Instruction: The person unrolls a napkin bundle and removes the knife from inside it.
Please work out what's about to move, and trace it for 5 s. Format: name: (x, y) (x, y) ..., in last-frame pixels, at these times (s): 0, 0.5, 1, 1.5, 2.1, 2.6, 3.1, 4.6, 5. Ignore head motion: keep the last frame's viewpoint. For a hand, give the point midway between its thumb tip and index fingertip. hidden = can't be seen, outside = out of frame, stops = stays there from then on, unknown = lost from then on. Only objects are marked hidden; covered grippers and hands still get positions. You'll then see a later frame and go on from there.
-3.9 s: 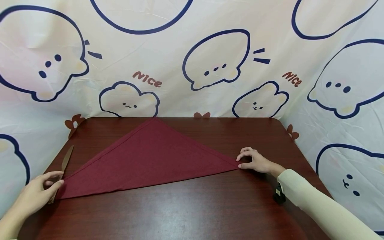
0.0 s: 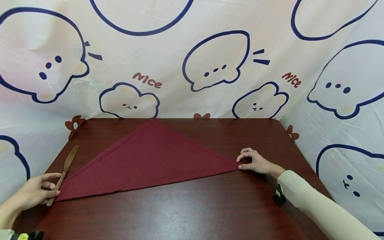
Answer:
copper table knife: (64, 174) (63, 172) (62, 169) (68, 167) (76, 161) (88, 154) (97, 151) (131, 147) (141, 146)

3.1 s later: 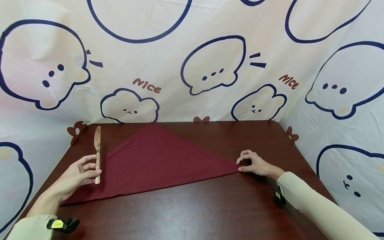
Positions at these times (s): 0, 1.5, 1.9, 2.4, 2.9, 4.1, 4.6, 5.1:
copper table knife: (98, 155) (132, 150) (141, 150) (153, 148) (162, 147) (185, 141) (194, 140) (200, 138)
left hand: (96, 164) (129, 158) (139, 158) (151, 157) (160, 155) (183, 149) (193, 146) (199, 144)

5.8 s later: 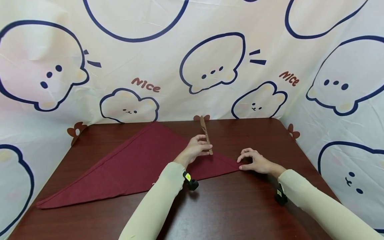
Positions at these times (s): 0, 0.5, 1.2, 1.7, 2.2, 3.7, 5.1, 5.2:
copper table knife: (206, 135) (212, 135) (216, 136) (217, 138) (219, 138) stops
left hand: (206, 141) (211, 140) (215, 142) (216, 143) (217, 143) (213, 144) (202, 154) (201, 155)

